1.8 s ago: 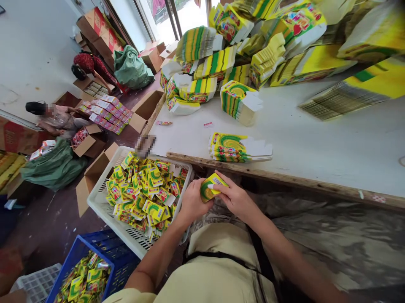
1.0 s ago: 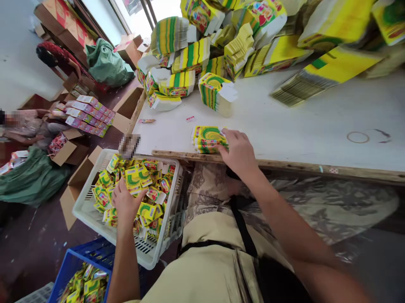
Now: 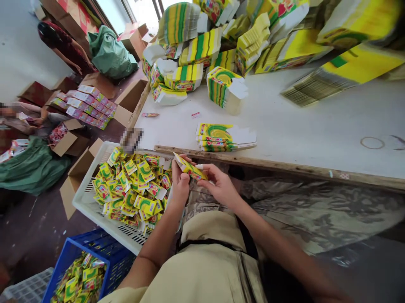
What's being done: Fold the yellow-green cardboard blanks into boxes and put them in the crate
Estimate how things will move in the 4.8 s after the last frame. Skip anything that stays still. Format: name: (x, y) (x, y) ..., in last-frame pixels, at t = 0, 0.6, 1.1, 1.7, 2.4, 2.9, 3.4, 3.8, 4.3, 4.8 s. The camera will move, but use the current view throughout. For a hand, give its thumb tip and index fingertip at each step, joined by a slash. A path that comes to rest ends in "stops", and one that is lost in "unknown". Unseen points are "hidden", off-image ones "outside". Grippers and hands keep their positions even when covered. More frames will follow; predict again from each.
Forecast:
yellow-green cardboard box: (190, 167) (191, 180) (190, 169) (186, 167) (186, 168) (191, 174) (197, 178) (172, 170) hidden hidden
yellow-green cardboard box: (221, 132) (221, 132) (221, 132) (221, 132) (221, 132) (221, 132) (221, 132) (221, 132) (208, 127) (168, 150)
left hand: (185, 171)/(189, 162) (204, 185)/(199, 169) (201, 178)/(190, 160) (196, 176)/(185, 159) (195, 179)/(184, 165) (198, 183)/(192, 169) (203, 191)/(200, 175) (179, 180)/(169, 166) (214, 190)/(216, 178) outside
right hand: (195, 182)/(194, 170) (197, 179)/(191, 175) (188, 162)/(184, 153) (193, 171)/(183, 161) (192, 174)/(189, 171) (197, 177)/(192, 172) (204, 186)/(200, 181) (205, 162)/(204, 144) (225, 130)/(218, 123) (175, 144)/(168, 144)

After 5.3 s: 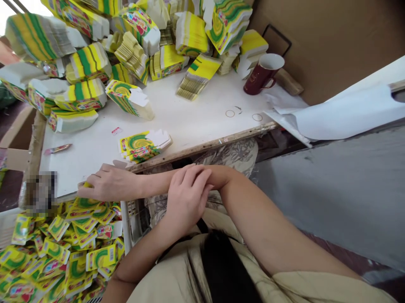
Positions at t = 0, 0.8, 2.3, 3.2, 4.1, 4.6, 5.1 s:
yellow-green cardboard box: (89, 192) (91, 197) (94, 201) (92, 202) (71, 137) (81, 131) (77, 134)
left hand: (211, 187)/(215, 177) (208, 186)/(214, 182) (209, 187)/(213, 185) (206, 188)/(213, 176) (183, 172)/(184, 167) (170, 169)/(165, 166) (165, 163)/(169, 158)
right hand: (90, 188)/(84, 190) (93, 192)/(88, 194) (95, 195)/(91, 197) (95, 195)/(88, 198) (70, 120)/(65, 119) (80, 117)/(81, 118) (78, 122)/(78, 123)

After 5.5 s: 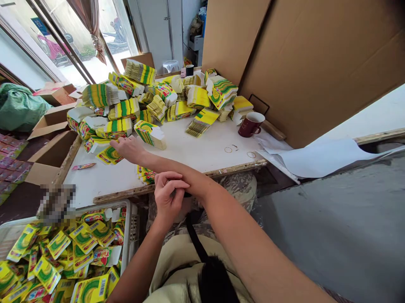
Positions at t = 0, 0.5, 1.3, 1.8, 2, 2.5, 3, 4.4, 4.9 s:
yellow-green cardboard box: (111, 154) (107, 151) (114, 155) (116, 157) (116, 159) (118, 154) (105, 196) (116, 204) (140, 202)
left hand: (180, 182)/(188, 187) (183, 184)/(189, 189) (183, 185)/(194, 184) (189, 185)/(186, 182) (190, 183)/(187, 179) (177, 186)/(175, 182) (102, 198)/(116, 178) (82, 208)/(102, 191) (155, 209)/(138, 195)
right hand: (119, 145)/(115, 144) (121, 144)/(115, 143) (125, 147)/(120, 146) (127, 150)/(121, 148) (127, 151)/(122, 149) (129, 147)/(124, 146) (127, 189)/(116, 185) (140, 193)/(141, 194) (140, 200)/(140, 182)

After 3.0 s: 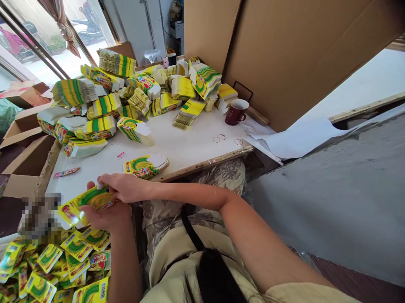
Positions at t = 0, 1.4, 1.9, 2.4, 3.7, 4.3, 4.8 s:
yellow-green cardboard box: (89, 203) (102, 210) (129, 204) (128, 203) (137, 207) (143, 207) (139, 207)
left hand: (85, 205)/(99, 182) (62, 219)/(85, 198) (146, 208)/(128, 197) unknown
right hand: (114, 193)/(101, 189) (127, 194)/(129, 195) (129, 202)/(127, 183) (130, 213)/(124, 197) (142, 209)/(144, 208) (147, 211)/(145, 208) (145, 210)/(134, 198)

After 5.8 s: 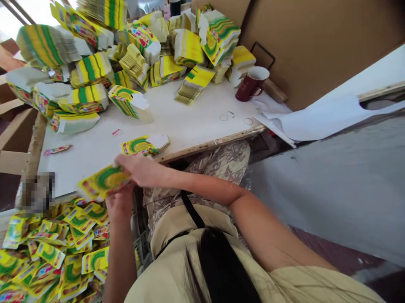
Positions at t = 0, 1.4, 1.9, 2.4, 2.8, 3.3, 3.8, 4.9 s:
yellow-green cardboard box: (105, 181) (125, 191) (119, 186) (119, 192) (128, 191) (128, 189) hidden hidden
yellow-green cardboard box: (142, 145) (142, 145) (142, 145) (142, 145) (142, 145) (142, 145) (139, 147) (118, 176)

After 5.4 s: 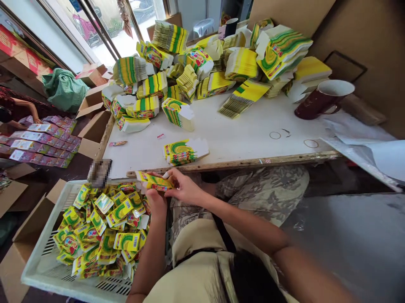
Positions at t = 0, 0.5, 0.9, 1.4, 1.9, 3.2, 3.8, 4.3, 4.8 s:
yellow-green cardboard box: (155, 180) (165, 187) (171, 190) (165, 187) (170, 188) (170, 187) hidden hidden hidden
yellow-green cardboard box: (184, 150) (184, 150) (184, 150) (184, 150) (184, 150) (184, 150) (179, 150) (151, 180) (159, 177)
left hand: (142, 188)/(156, 170) (160, 202)/(151, 172) (182, 196)/(165, 178) (177, 195)/(170, 181) (178, 195)/(168, 182) (176, 196)/(168, 183) (133, 198)/(108, 193) (134, 182)/(151, 165) (153, 177)/(153, 173)
right hand: (163, 198)/(163, 182) (174, 185)/(168, 187) (166, 183)/(165, 172) (168, 197)/(161, 181) (174, 195)/(169, 192) (175, 189)/(174, 189) (187, 154)/(185, 145) (164, 189)/(165, 177) (169, 183)/(169, 180)

